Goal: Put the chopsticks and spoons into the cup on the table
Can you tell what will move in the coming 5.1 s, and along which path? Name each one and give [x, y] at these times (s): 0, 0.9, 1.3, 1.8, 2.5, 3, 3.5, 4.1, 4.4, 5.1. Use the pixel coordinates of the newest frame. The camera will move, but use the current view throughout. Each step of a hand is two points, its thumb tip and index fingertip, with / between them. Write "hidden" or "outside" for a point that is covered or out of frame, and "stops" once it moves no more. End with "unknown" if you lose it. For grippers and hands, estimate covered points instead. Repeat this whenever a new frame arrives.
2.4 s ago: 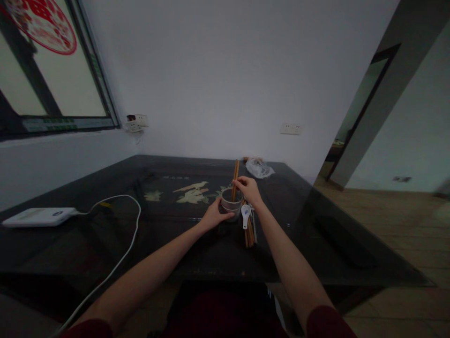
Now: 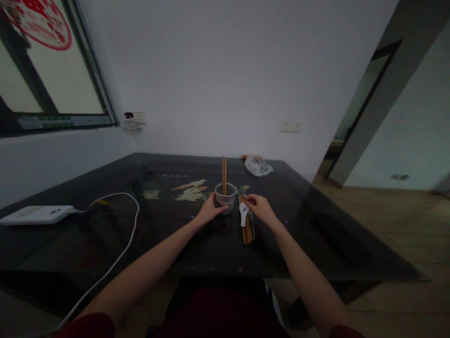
wooden chopsticks: hidden hidden hidden hidden [244, 220] [244, 220] [244, 220] [244, 220] [244, 220] [233, 225]
white ceramic soup spoon: [243, 213] [242, 211] [243, 210] [242, 208] [260, 202] [261, 207] [263, 208] [265, 209] [266, 210] [270, 212]
left hand: [228, 207]/[222, 195] [229, 206]/[220, 187] [223, 199]/[215, 183] [230, 212]/[235, 209] [239, 229]/[245, 226] [240, 229]/[245, 227] [240, 228]/[245, 227] [241, 229]/[247, 225] [243, 231]/[248, 225] [239, 232]/[235, 233]
right hand: [245, 202]/[245, 203] [237, 212]/[238, 202] [242, 214]/[240, 202] [243, 213]/[243, 203] [260, 205]/[261, 198] [261, 210]/[261, 205] [265, 212]/[264, 206] [262, 206]/[266, 201] [254, 200]/[254, 197] [242, 211]/[241, 209]

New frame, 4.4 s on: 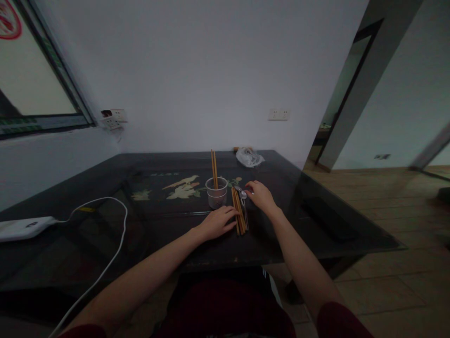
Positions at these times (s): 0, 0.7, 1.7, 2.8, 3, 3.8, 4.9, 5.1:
wooden chopsticks: [237, 212] [227, 218] [223, 221] [232, 204] [227, 196] [224, 192] [209, 167] [209, 168]
left hand: [237, 223]/[241, 216] [233, 224]/[229, 225] [226, 219]/[220, 222] [234, 208]/[234, 210] [230, 203]/[230, 204] [226, 200]/[225, 199] [213, 169]/[210, 171] [212, 171]/[209, 172]
right hand: [247, 191]/[246, 188] [236, 203]/[235, 201] [236, 201]/[237, 202] [237, 186]/[233, 192] [240, 184]/[232, 190] [233, 188]/[231, 193] [219, 200]/[222, 182] [218, 200]/[221, 182]

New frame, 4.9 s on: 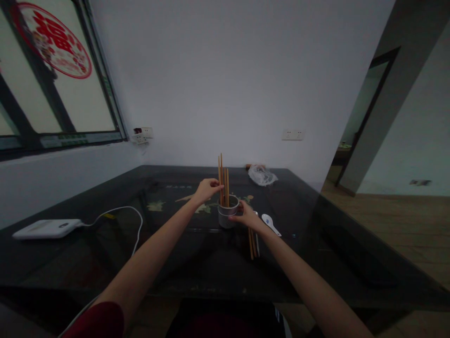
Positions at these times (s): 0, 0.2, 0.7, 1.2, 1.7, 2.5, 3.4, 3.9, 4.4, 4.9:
wooden chopsticks: [252, 238] [252, 238] [252, 238] [252, 238] [252, 238] [252, 238] [252, 238] [246, 233] stops
left hand: [225, 187]/[222, 188] [223, 188]/[221, 189] [225, 192]/[222, 195] [224, 187]/[222, 186] [226, 187]/[223, 187] [209, 200]/[210, 200] [249, 266]/[261, 257] [248, 265]/[260, 255] [247, 260]/[256, 249] [247, 260]/[254, 248]
right hand: [228, 219]/[233, 200] [227, 219]/[231, 199] [226, 221]/[231, 199] [226, 222]/[230, 200] [226, 222]/[230, 200] [232, 223]/[234, 201] [250, 214]/[252, 216] [247, 218]/[249, 217] [250, 215]/[249, 214] [242, 215]/[247, 214]

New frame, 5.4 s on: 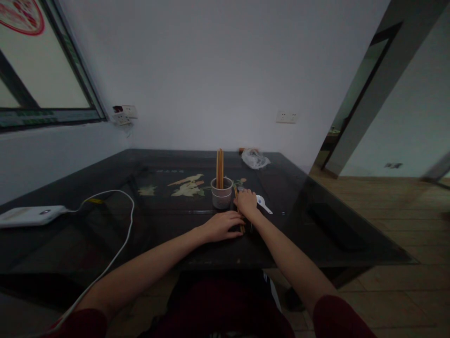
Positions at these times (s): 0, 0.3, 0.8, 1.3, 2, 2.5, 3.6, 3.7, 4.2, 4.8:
wooden chopsticks: [239, 209] [239, 209] [239, 197] [240, 185] [235, 187] [234, 188] [233, 190] [234, 189] [253, 162] [229, 169]
left hand: [242, 236]/[246, 226] [242, 236]/[246, 226] [240, 232]/[246, 226] [231, 207]/[233, 199] [232, 208]/[233, 206] [233, 209]/[233, 206] [221, 196]/[223, 194] [216, 190]/[215, 184] [223, 201]/[213, 183] [223, 202]/[218, 190]
right hand: [236, 198]/[240, 195] [237, 195]/[241, 196] [237, 185]/[237, 188] [237, 183]/[239, 184] [231, 189]/[232, 190] [231, 190]/[230, 188] [232, 190]/[234, 189] [233, 188]/[235, 188] [256, 157]/[256, 157] [225, 167]/[229, 169]

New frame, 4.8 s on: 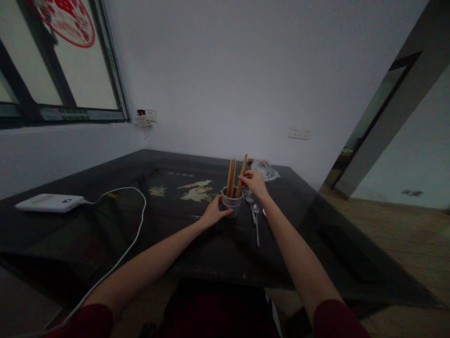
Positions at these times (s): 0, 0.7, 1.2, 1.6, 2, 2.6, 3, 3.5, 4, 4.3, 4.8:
left hand: [232, 211]/[227, 198] [232, 211]/[226, 198] [232, 211]/[227, 198] [232, 211]/[227, 197] [232, 211]/[227, 198] [232, 212]/[227, 198] [232, 212]/[227, 197] [228, 203]/[222, 185] [219, 189]/[220, 186] [229, 204]/[232, 203] [240, 227]/[246, 227]
right hand: [236, 177]/[240, 179] [233, 180]/[238, 182] [232, 180]/[237, 182] [233, 180]/[237, 181] [236, 178]/[237, 182] [247, 181]/[245, 186] [261, 199]/[259, 201] [264, 203]/[262, 203] [265, 209]/[268, 205] [264, 219]/[268, 211] [267, 220]/[268, 214]

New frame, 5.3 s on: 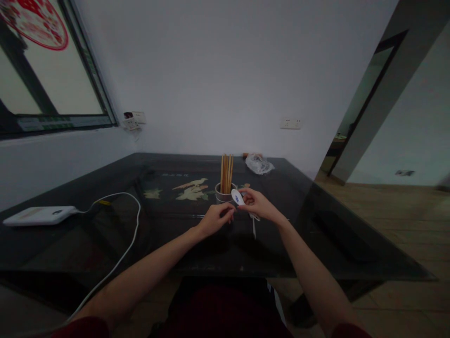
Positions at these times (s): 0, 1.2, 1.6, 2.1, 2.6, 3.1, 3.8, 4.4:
white ceramic soup spoon: [240, 200] [231, 206] [218, 176] [221, 183] [221, 187] stops
left hand: [234, 211]/[237, 213] [227, 201]/[225, 209] [215, 172]/[214, 181] [218, 180]/[215, 186] [218, 184]/[214, 190] [218, 183]/[212, 191] [212, 181]/[205, 188] [211, 179]/[204, 189]
right hand: [239, 207]/[237, 194] [229, 209]/[229, 193] [238, 195]/[243, 183] [227, 207]/[233, 186] [224, 208]/[229, 187] [224, 208]/[228, 189] [226, 208]/[229, 186] [246, 196]/[248, 181]

